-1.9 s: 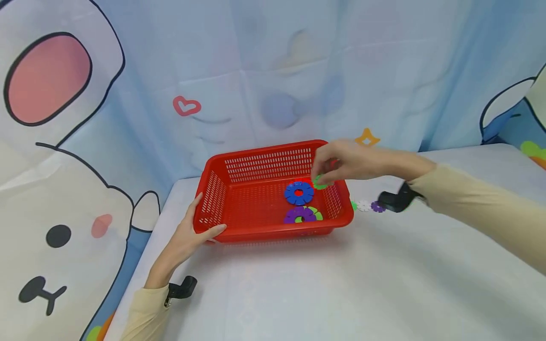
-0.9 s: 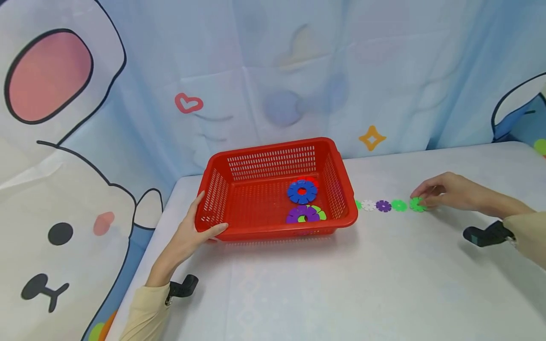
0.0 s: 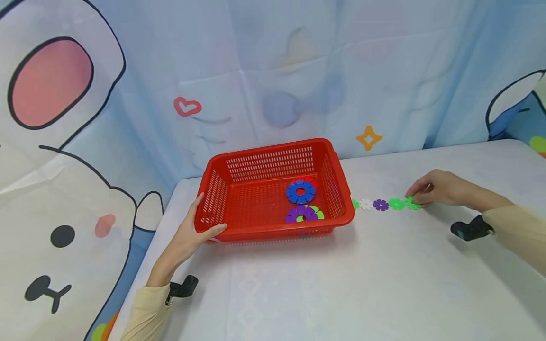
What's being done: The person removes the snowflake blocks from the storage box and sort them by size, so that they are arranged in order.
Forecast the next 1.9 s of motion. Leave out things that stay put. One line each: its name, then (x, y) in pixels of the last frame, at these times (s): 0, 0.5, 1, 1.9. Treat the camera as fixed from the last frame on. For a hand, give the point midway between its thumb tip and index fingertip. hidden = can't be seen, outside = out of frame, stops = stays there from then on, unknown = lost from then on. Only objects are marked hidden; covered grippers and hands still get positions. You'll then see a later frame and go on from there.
right hand: (423, 198) (423, 199) (406, 196) (309, 206)

